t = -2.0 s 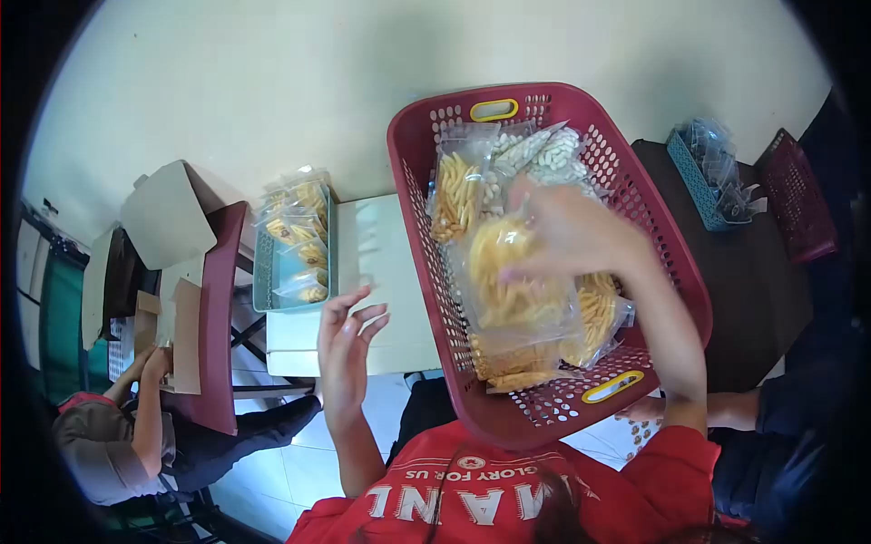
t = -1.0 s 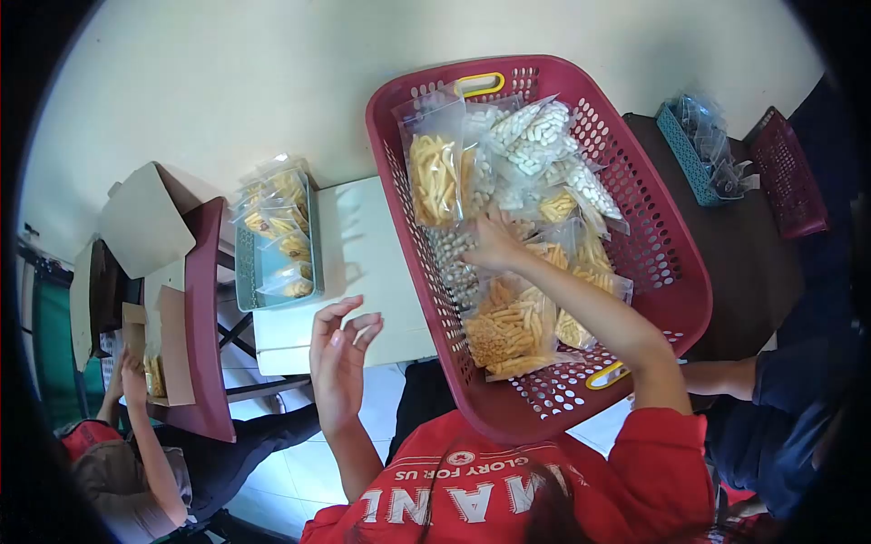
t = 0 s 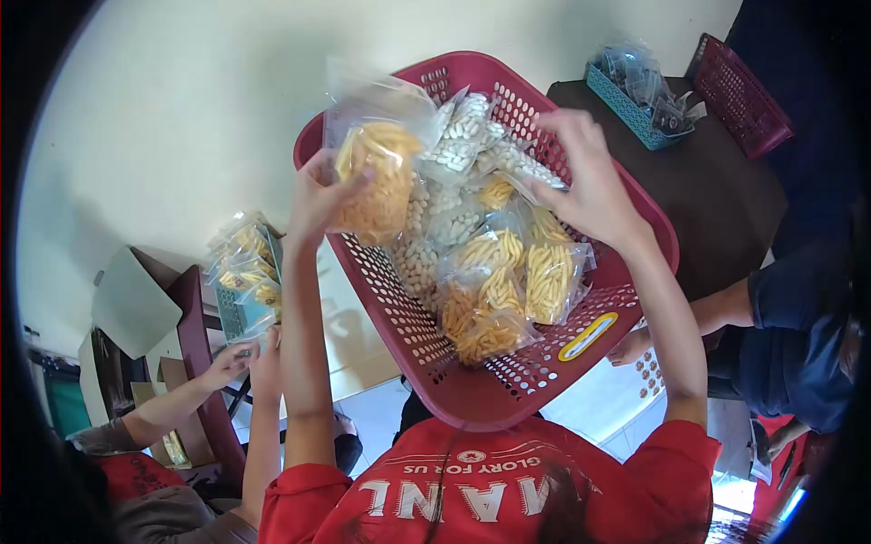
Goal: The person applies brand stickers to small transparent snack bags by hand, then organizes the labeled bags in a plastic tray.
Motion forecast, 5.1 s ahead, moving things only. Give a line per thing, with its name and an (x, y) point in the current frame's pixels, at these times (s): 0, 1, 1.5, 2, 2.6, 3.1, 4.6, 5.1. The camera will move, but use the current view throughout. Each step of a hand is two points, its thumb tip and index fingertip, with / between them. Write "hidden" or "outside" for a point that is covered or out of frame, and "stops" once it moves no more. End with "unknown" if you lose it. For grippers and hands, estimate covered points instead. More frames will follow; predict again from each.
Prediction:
small zip bag of yellow snack sticks: (374, 163) (523, 343) (447, 474) (520, 477) (534, 410) (496, 422) (507, 436) (526, 430)
left hand: (372, 174)/(361, 167) (505, 354)/(514, 293) (424, 467)/(451, 427) (525, 469)/(528, 462) (534, 407)/(533, 400) (492, 414)/(489, 402) (507, 438)/(501, 430) (522, 429)/(519, 421)
right hand: (540, 184)/(541, 134) (557, 354)/(549, 336) (618, 497)/(638, 493) (595, 496)/(604, 494) (570, 413)/(577, 406) (559, 391)/(563, 385) (554, 389)/(556, 388) (557, 392)/(559, 391)

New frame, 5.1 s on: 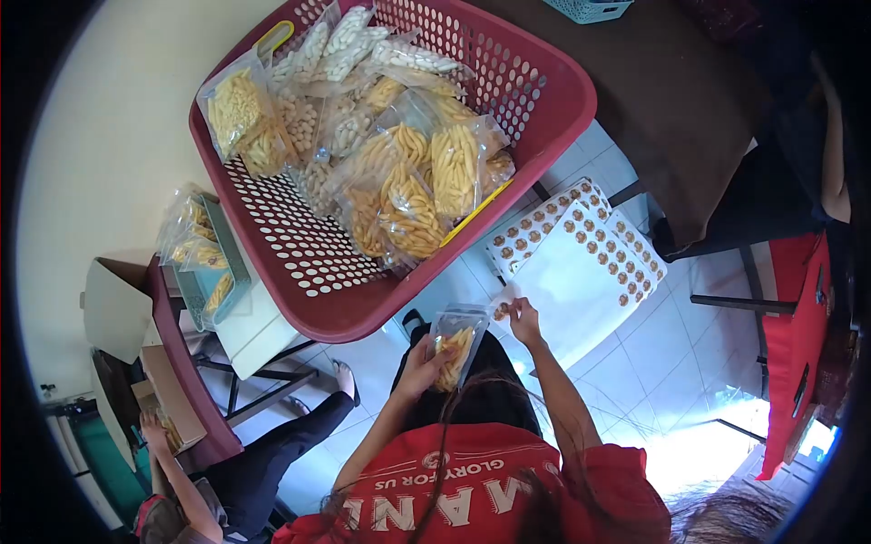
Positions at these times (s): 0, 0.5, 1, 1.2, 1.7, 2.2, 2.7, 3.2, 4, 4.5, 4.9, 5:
small zip bag of yellow snack sticks: (456, 350) (487, 334) (493, 361) (451, 380) (257, 402) (198, 391) (199, 373) (187, 354) (169, 344) (167, 338) (171, 342) (166, 349)
round brand sticker: (506, 309) (543, 319) (492, 456) (398, 497) (168, 465) (137, 423) (155, 396) (142, 372) (127, 364) (127, 355) (124, 361) (123, 363)
left hand: (452, 349)/(451, 340) (476, 325)/(484, 319) (468, 347)/(491, 333) (430, 384)/(450, 347) (259, 425)/(252, 383) (196, 394)/(197, 375) (192, 371)/(192, 362) (172, 360)/(181, 342) (162, 343)/(169, 334) (157, 335)/(165, 331) (159, 333)/(157, 325) (162, 335)/(160, 326)
right hand: (512, 304)/(514, 303) (553, 311)/(548, 309) (533, 388)/(530, 389) (485, 405)/(488, 402) (282, 418)/(282, 413) (197, 397)/(197, 374) (195, 360)/(205, 362) (181, 329)/(187, 333) (167, 347)/(165, 334) (162, 328)/(165, 323) (168, 334)/(169, 324) (153, 321)/(154, 308)

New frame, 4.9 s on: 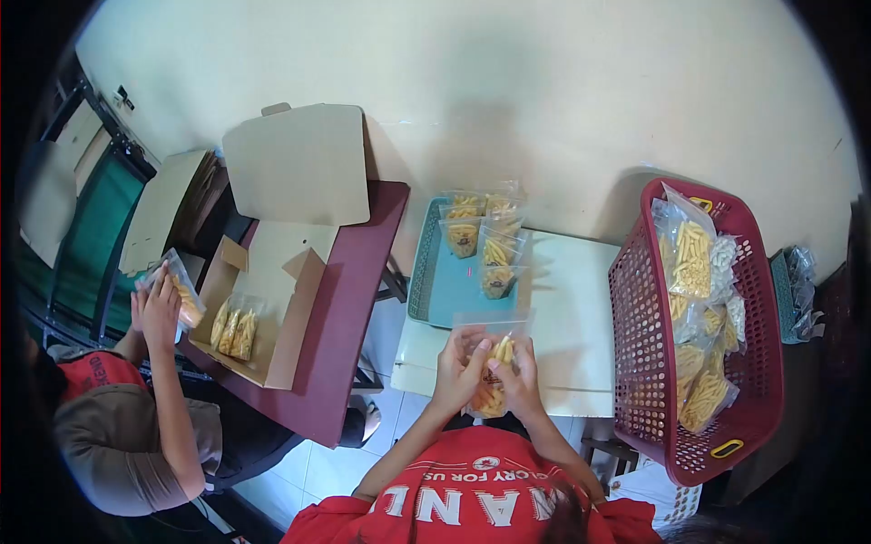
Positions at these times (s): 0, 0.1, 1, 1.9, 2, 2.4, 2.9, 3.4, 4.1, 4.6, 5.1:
small zip bag of yellow snack sticks: (490, 367) (487, 373) (508, 403) (516, 428) (513, 426) (477, 382) (460, 318) (451, 260) (458, 253) (467, 255) (467, 255)
round brand sticker: (491, 376) (488, 380) (509, 408) (516, 420) (512, 418) (482, 385) hidden hidden hidden hidden hidden
left hand: (487, 345)/(482, 329) (488, 351)/(485, 334) (480, 347)/(499, 354) (473, 376)/(493, 370) (467, 373)/(488, 370) (441, 341)/(460, 337) (447, 326)/(445, 319) (437, 267)/(437, 262) (446, 262)/(445, 249) (446, 292)/(439, 258) (573, 375)/(584, 335)
right hand: (494, 356)/(495, 343) (517, 341)/(525, 327) (530, 346)/(514, 347) (530, 360)/(507, 361) (526, 359)/(504, 364) (494, 376)/(487, 363) (482, 331)/(486, 318) (488, 348)/(492, 341) (487, 356)/(493, 347) (515, 388)/(523, 378) (662, 465)/(670, 450)

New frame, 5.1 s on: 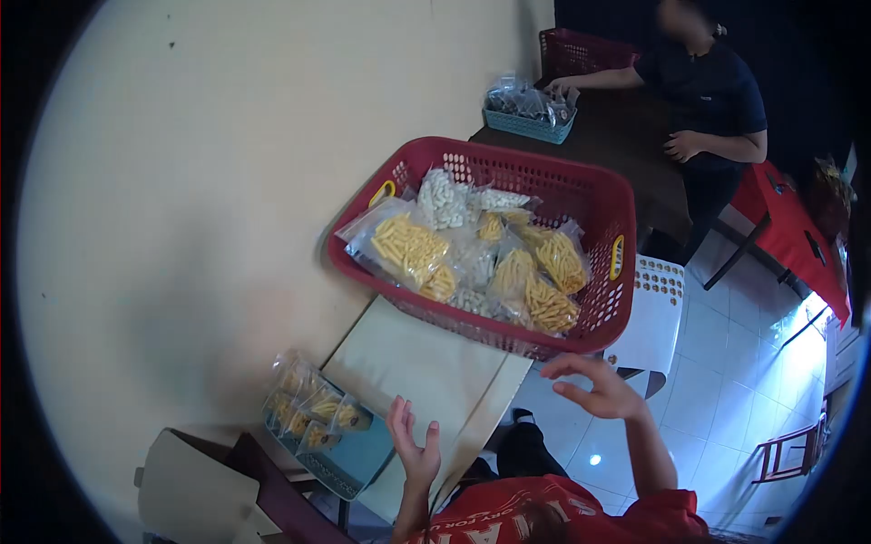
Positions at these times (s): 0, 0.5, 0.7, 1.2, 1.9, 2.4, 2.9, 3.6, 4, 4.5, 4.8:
small zip bag of thick yellow snack sticks: hidden (531, 215) (531, 215) (528, 195) (581, 263) (557, 396) (502, 421) (481, 428) (480, 420) (516, 413) (565, 402)
left hand: (434, 425)/(401, 401) (471, 363)/(440, 346) (462, 361)/(431, 350) (460, 363)/(429, 356) (507, 339)/(497, 317) (531, 358)/(535, 349) (469, 378)/(483, 378) (448, 395)/(458, 385) (481, 423)/(449, 393) (514, 424)/(508, 407) (550, 410)/(549, 402)
right hand: (557, 387)/(548, 371) (550, 227)/(547, 222) (543, 235)/(532, 223) (541, 206)/(527, 193) (601, 253)/(594, 246) (579, 378)/(575, 367) (508, 370)/(505, 374) (497, 366)/(483, 384) (506, 358)/(487, 377) (525, 414)/(528, 393) (575, 403)/(576, 396)

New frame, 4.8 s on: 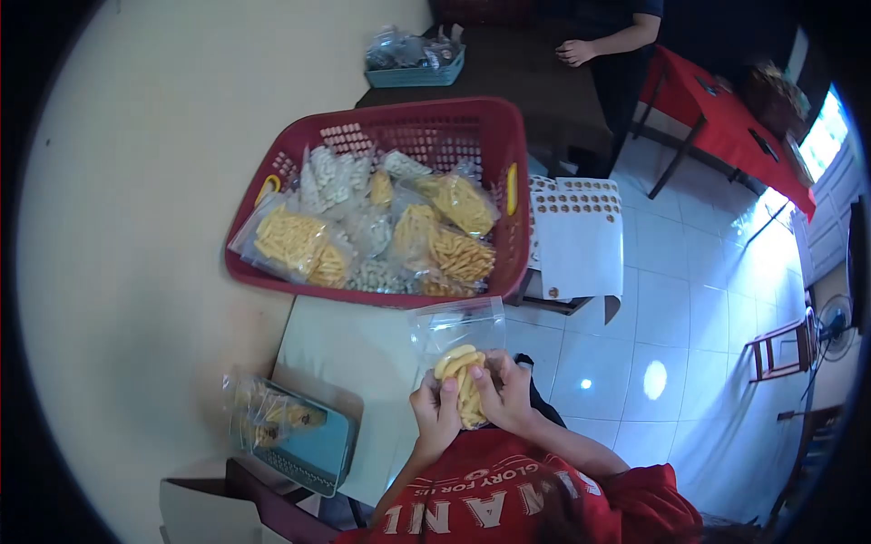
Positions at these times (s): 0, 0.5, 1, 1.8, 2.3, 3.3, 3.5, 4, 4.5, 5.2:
small zip bag of thick yellow snack sticks: (461, 370) (548, 313) (566, 281) (541, 306) (546, 292) (547, 298) (545, 299) (541, 292) (540, 317) (589, 322)
round brand sticker: (553, 292) (553, 292) (553, 292) (553, 292) (553, 289) hidden hidden hidden (564, 289) (604, 225)
left hand: (449, 380)/(453, 369) (534, 318)/(538, 316) (570, 290)/(557, 280) (531, 304)/(537, 301) (538, 289)/(543, 284) (539, 297)/(543, 293) (536, 297)/(542, 295) (532, 289)/(536, 286) (533, 311)/(535, 307) (595, 334)/(577, 331)
right hand: (473, 369)/(476, 360) (567, 305)/(563, 303) (588, 265)/(584, 267) (559, 286)/(560, 281) (558, 282)/(557, 278) (556, 276)/(557, 274) (556, 279)/(556, 276) (558, 281)/(558, 278) (567, 282)/(572, 282) (620, 213)/(603, 209)

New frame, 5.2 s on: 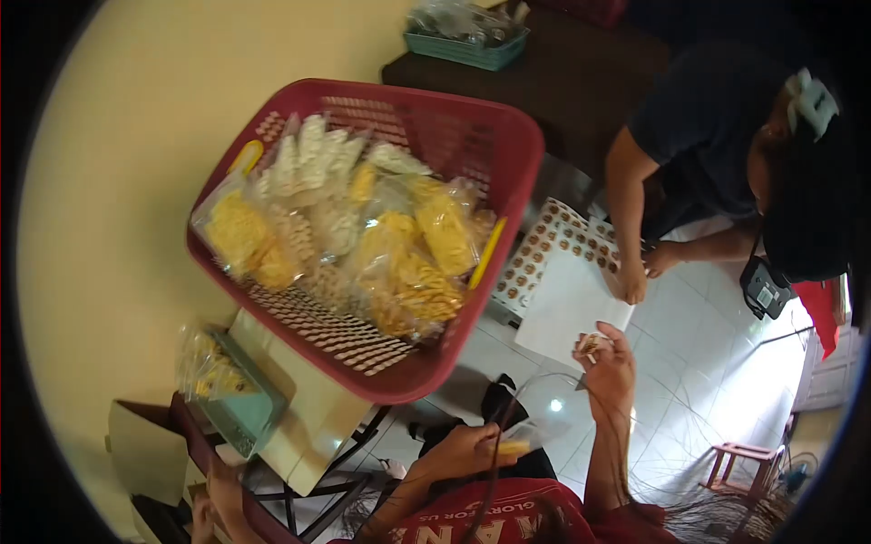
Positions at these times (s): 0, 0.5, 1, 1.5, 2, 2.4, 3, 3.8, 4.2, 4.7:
small zip bag of thick yellow snack sticks: (514, 442) (258, 459) (215, 493) (216, 493) (219, 491) (218, 490) (216, 488) (223, 482) stops
round brand sticker: (589, 347) (268, 472) (223, 499) (224, 496) (227, 494) (226, 493) (224, 491) (227, 482) stops
left hand: (511, 461)/(498, 443) (249, 464)/(248, 444) (208, 495)/(211, 479) (221, 501)/(210, 477) (231, 500)/(214, 476) (233, 499)/(213, 474) (226, 493)/(210, 473) (224, 486)/(219, 473) (222, 484)/(215, 471) (219, 480)/(219, 466)
right hand: (612, 350)/(598, 325) (279, 470)/(273, 463) (224, 495)/(220, 485) (222, 494)/(222, 482) (226, 490)/(233, 483) (225, 490)/(234, 485) (224, 489)/(234, 483) (219, 488)/(222, 467) (221, 477)/(225, 468) (222, 465)/(225, 459)

